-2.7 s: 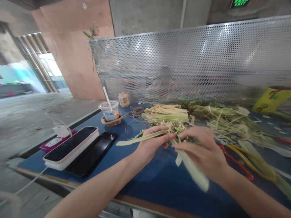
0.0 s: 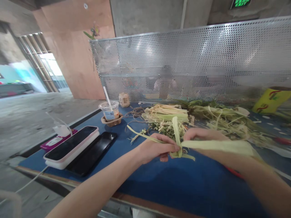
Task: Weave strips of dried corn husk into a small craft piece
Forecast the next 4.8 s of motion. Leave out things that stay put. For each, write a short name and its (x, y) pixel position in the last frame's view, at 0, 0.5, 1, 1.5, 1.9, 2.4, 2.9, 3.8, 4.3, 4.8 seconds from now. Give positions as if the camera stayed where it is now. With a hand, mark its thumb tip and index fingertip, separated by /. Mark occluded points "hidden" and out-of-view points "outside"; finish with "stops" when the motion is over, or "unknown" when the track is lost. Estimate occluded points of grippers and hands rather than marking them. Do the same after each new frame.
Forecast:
knotted pale green corn husk strips: (180, 147) (176, 152) (175, 159) (175, 154) (183, 151) (187, 150) (184, 144) (186, 152) (182, 149) (178, 146)
left hand: (182, 149)/(179, 151) (182, 159)/(181, 159) (185, 169)/(182, 165) (188, 167)/(183, 167) (190, 162)/(185, 161) (193, 153)/(194, 158) (194, 158)/(191, 158) (188, 150)/(189, 156) (179, 144)/(181, 153) (176, 143)/(176, 150)
right hand: (188, 145)/(187, 146) (178, 148)/(174, 148) (171, 155)/(175, 159) (175, 151)/(179, 153) (177, 144)/(183, 146) (180, 140)/(189, 141) (178, 139)/(188, 140) (197, 133)/(191, 137) (189, 151)/(174, 134) (189, 145)/(175, 141)

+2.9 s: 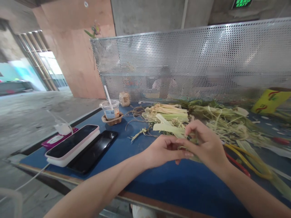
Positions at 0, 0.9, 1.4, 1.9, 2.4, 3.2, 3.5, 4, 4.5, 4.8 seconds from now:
knotted pale green corn husk strips: (184, 143) (186, 150) (182, 147) (178, 144) (177, 143) (175, 141) (176, 140) stops
left hand: (194, 156)/(191, 156) (188, 148)/(189, 154) (180, 143)/(181, 151) (176, 142)/(176, 148) (176, 139)/(177, 145) (174, 140)/(174, 150) (174, 141)/(174, 151) (174, 138)/(177, 146) (174, 139)/(177, 146) (174, 139)/(173, 148)
right hand: (179, 138)/(188, 138) (197, 131)/(191, 135) (189, 149)/(175, 132) (189, 144)/(175, 139) (188, 147)/(180, 148) (179, 148)/(179, 151) (178, 147)/(179, 151) (180, 144)/(179, 145) (179, 145)/(178, 148) (176, 143)/(176, 143)

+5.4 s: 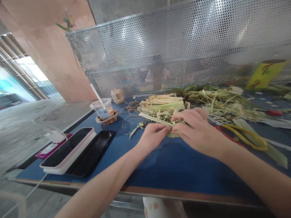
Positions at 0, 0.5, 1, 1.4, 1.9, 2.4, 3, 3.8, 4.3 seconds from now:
knotted pale green corn husk strips: (172, 128) (172, 127) (166, 123) (165, 123) (169, 124) (173, 129) (171, 124) (167, 118) (178, 127)
left hand: (171, 128)/(172, 137) (170, 126)/(171, 135) (165, 121)/(167, 124) (163, 118)/(165, 122) (167, 120)/(172, 124) (177, 125)/(177, 131) (173, 123)/(171, 120) (164, 115)/(169, 119) (180, 132)/(167, 120)
right hand: (177, 129)/(178, 133) (174, 133)/(171, 128) (173, 140)/(178, 140) (168, 138)/(172, 144) (168, 136)/(164, 123) (188, 112)/(188, 114) (178, 126)/(176, 130) (201, 128)/(178, 129) (180, 134)/(176, 131)

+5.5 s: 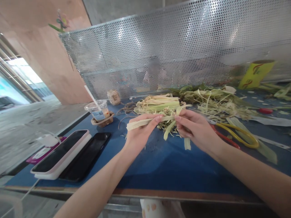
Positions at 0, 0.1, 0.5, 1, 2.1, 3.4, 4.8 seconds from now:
knotted pale green corn husk strips: (173, 119) (175, 116) (177, 118) (170, 136) (175, 121) (176, 118) (169, 121)
left hand: (162, 119)/(163, 117) (168, 125)/(166, 115) (173, 135)/(172, 139) (165, 121)/(170, 128) (169, 119)/(171, 124) (172, 126)/(170, 130) (179, 126)/(174, 124)
right hand: (175, 117)/(179, 120) (174, 119)/(177, 119) (177, 114)/(180, 117) (170, 135)/(170, 139) (175, 117)/(181, 121) (178, 112)/(180, 119) (173, 122)/(173, 104)

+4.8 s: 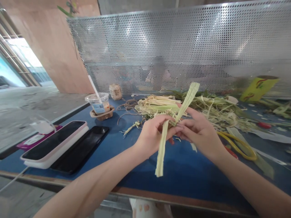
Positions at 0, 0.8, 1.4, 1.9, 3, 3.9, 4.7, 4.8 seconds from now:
knotted pale green corn husk strips: (173, 123) (169, 122) (169, 123) (174, 122) (175, 123) (179, 127) (175, 130) (175, 131)
left hand: (183, 129)/(177, 126) (170, 116)/(177, 123) (172, 119)/(171, 120) (175, 122)/(171, 120) (173, 124)/(172, 124) (182, 135)/(183, 135) (179, 136)/(182, 138) (176, 134)/(182, 137)
right hand: (177, 124)/(177, 106) (183, 120)/(182, 115) (179, 134)/(172, 131) (184, 123)/(180, 124) unknown

